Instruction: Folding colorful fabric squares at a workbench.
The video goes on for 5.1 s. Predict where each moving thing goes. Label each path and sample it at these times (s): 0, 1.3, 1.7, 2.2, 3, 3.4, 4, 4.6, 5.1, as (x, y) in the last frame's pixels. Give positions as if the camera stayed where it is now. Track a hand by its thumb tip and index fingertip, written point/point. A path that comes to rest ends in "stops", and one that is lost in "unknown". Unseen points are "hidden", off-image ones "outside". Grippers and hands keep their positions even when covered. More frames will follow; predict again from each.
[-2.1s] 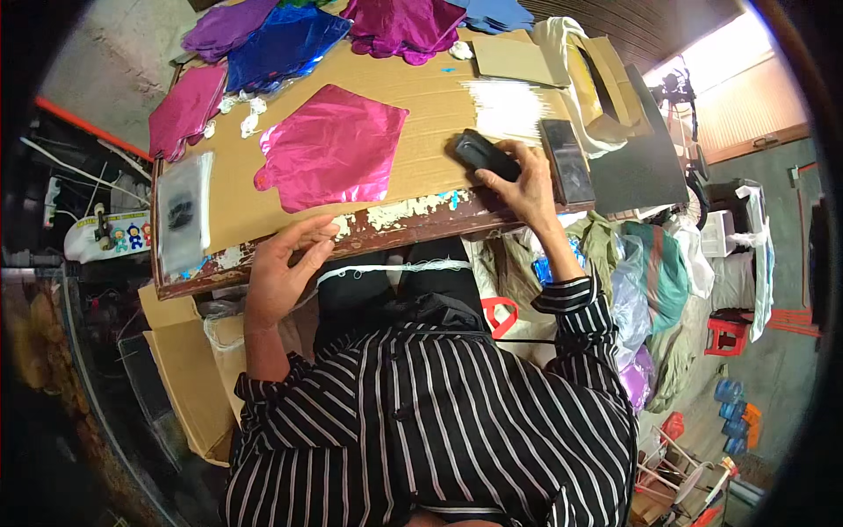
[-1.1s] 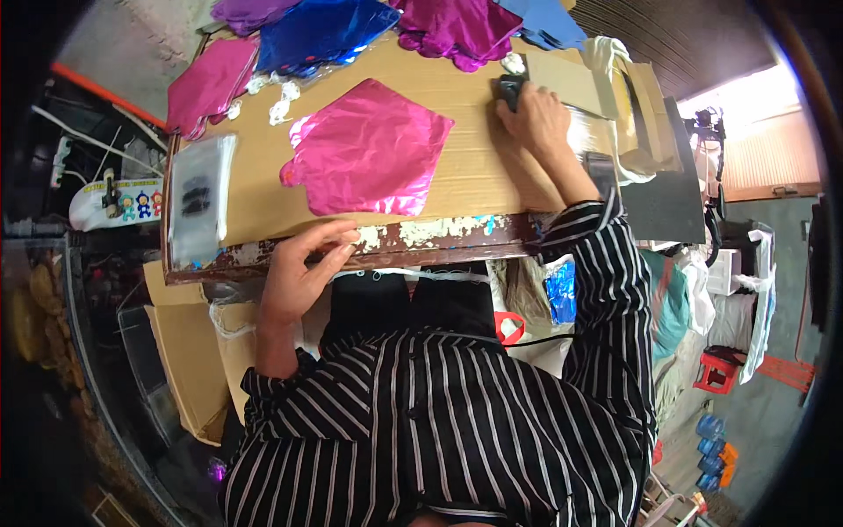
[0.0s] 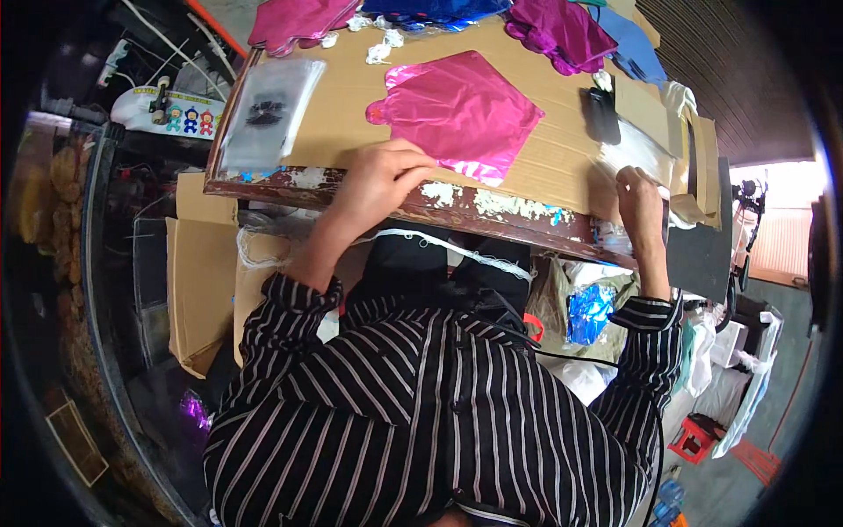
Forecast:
dark blue foil sheet: (435, 8) outside outside outside (539, 64) (522, 122) (488, 117) (450, 123) (448, 158)
left hand: (427, 172)/(430, 160) outside/(438, 4) (443, 3)/(429, 9) outside (492, 119)/(514, 119) (429, 119)/(439, 103) (398, 100)/(385, 91) (380, 108)/(372, 95) (564, 57)/(568, 53)
right hand: (621, 183)/(621, 181) (524, 51)/(517, 28) (482, 19)/outside (430, 30)/(421, 11) (610, 57)/(571, 48) (558, 146)/(561, 149) (522, 145)/(527, 148) (483, 162)/(506, 103) (490, 189)/(499, 129)

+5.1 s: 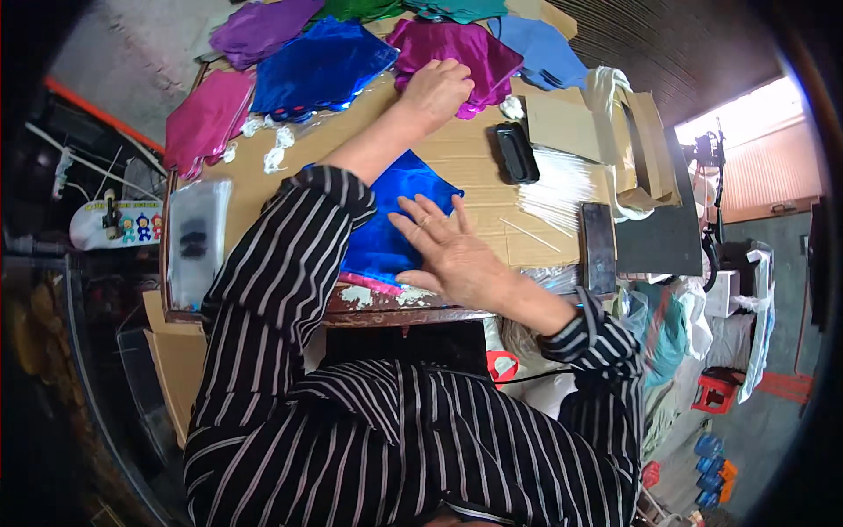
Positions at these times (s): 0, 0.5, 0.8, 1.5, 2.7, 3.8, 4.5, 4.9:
magenta foil sheet: (456, 57) (450, 59) (457, 62) hidden (405, 187) (381, 181) (313, 193) (313, 193)
left hand: (458, 95)/(462, 88) (459, 98)/(465, 92) (462, 83)/(451, 80) outside (300, 203)/(292, 201) (310, 189)/(294, 165) (520, 69)/(519, 69) (534, 79)/(534, 78)
right hand: (401, 278)/(395, 214) (526, 175)/(518, 150) (516, 113)/(506, 93) (451, 109)/(443, 80) (452, 186)/(449, 180) (417, 187)/(415, 183) (595, 167)/(594, 165) (613, 135)/(613, 135)

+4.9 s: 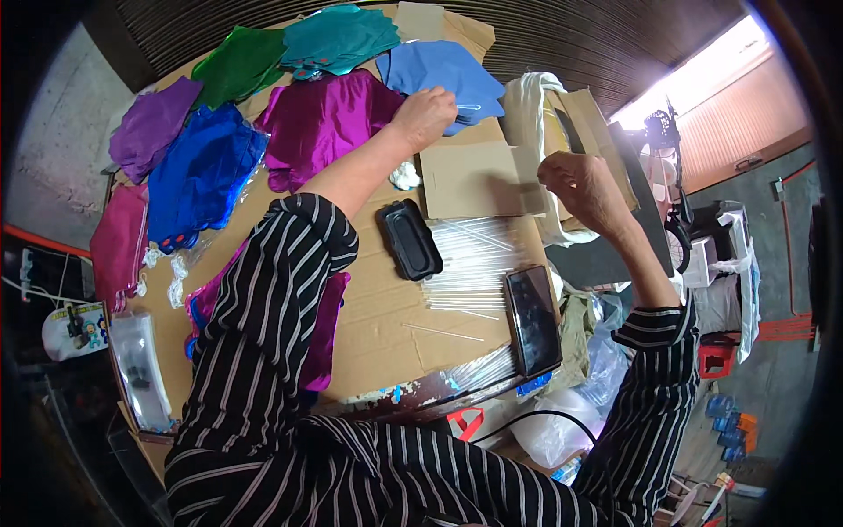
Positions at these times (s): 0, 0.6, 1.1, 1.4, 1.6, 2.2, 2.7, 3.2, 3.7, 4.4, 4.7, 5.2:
light blue foil sheet: (444, 79) (447, 70) (409, 129) (358, 217) (358, 306) (306, 286) (311, 290) (285, 315) stops
left hand: (443, 117)/(444, 115) (453, 75)/(441, 75) outside (293, 325)/(293, 313) (301, 393)/(307, 388) (253, 397)/(242, 379) (250, 391)/(241, 375) (195, 364)/(194, 350) (186, 131)/(189, 117) (168, 396)/(165, 372) (186, 419)/(181, 398) (336, 396)/(341, 371)
right hand: (542, 177)/(542, 174) (458, 110)/(446, 89) (446, 94)/(427, 85) (564, 137)/(470, 162) (453, 226)/(427, 232) (343, 273)/(343, 261) (355, 280)/(364, 264) (321, 373)/(282, 324) (531, 289)/(544, 272) (505, 311)/(558, 289) (507, 301)/(556, 287) (550, 273)/(565, 251)

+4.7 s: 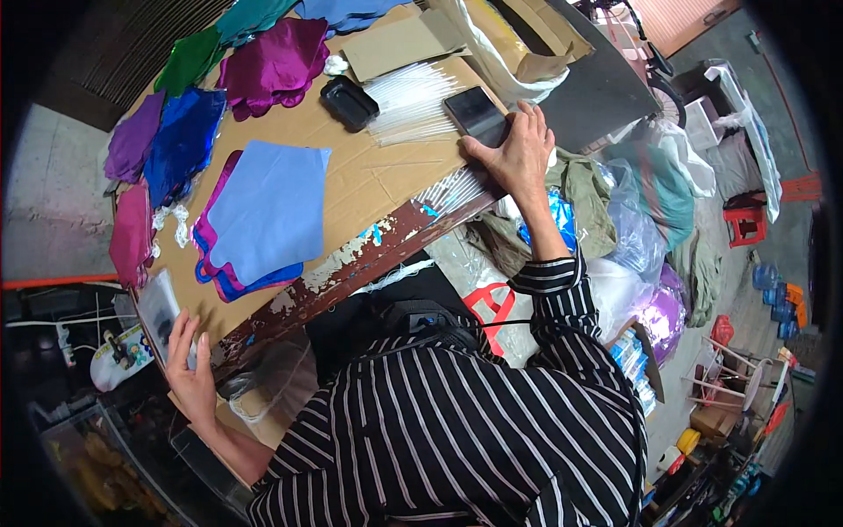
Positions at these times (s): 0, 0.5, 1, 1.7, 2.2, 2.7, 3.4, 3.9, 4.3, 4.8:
purple foil sheet: (133, 137) (133, 137) (133, 137) (133, 137) (133, 137) (133, 137) (133, 137) (138, 145) (147, 131) (101, 169)
left hand: (200, 338)/(194, 320) (315, 256)/(313, 227) (425, 152)/(420, 135) (418, 128)/(402, 108) (426, 135)/(396, 116) (392, 205)/(375, 176) (141, 141)/(139, 144) (166, 117)/(161, 123) (160, 120)/(157, 130) (77, 170)/(76, 174)
right hand: (467, 142)/(513, 118) (497, 102)/(504, 80) (472, 77)/(453, 68) (432, 77)/(428, 65) (503, 68)/(496, 55) (409, 135)/(412, 125) (185, 66)/(184, 66) outside (183, 79)/(167, 76) (154, 171)/(150, 153)

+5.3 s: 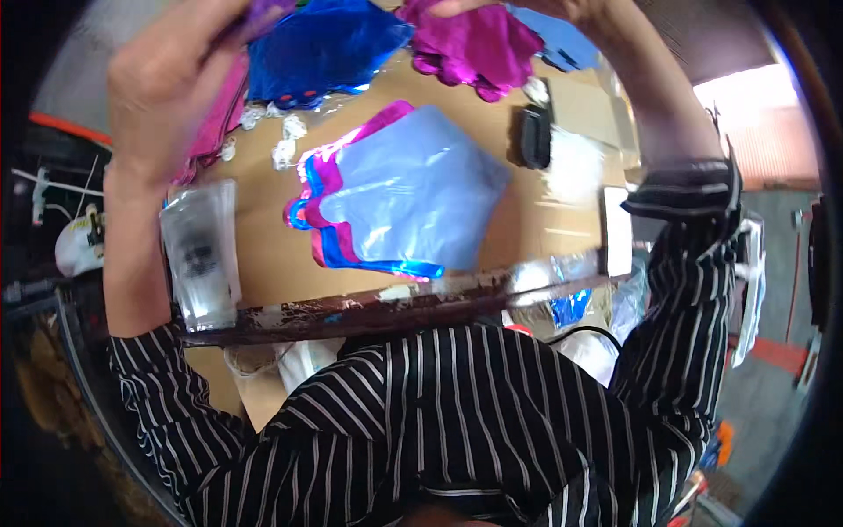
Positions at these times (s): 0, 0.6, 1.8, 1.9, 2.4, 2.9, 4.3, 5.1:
purple foil sheet: (263, 16) (544, 172) (452, 194) (435, 175) (434, 175) (426, 190) stops
left hand: (240, 17)/outside (508, 261)/(519, 247) (411, 271)/(411, 246) (391, 271)/(375, 240) (372, 271)/(354, 242) (369, 275)/(349, 242) outside outside
right hand: outside (684, 146)/(609, 140) (498, 184)/(493, 180) (497, 173)/(491, 171) (496, 172)/(495, 173) (459, 216)/(449, 156) (450, 19)/outside outside

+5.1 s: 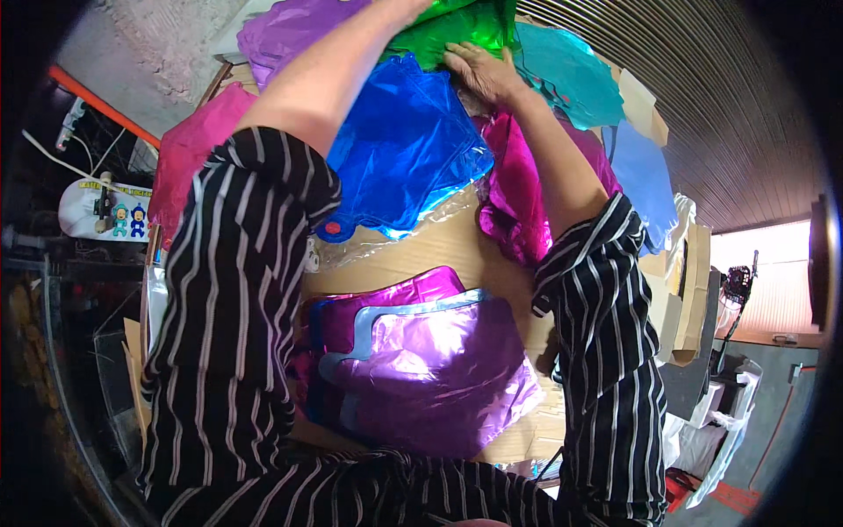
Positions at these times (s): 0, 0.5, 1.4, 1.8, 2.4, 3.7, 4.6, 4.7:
green foil sheet: (461, 22) (484, 116) (505, 365) (490, 343) (460, 375) stops
teal foil sheet: (569, 75) (569, 75) (569, 75) (569, 75) (569, 75) (583, 99) (570, 94) (566, 79)
right hand: (452, 61)/(457, 41) (478, 48)/(469, 50) (548, 380)/(549, 368) (531, 359)/(531, 346) (472, 419)/(471, 378) (641, 215)/(641, 187) (591, 117)/(590, 95) (573, 115)/(574, 93)

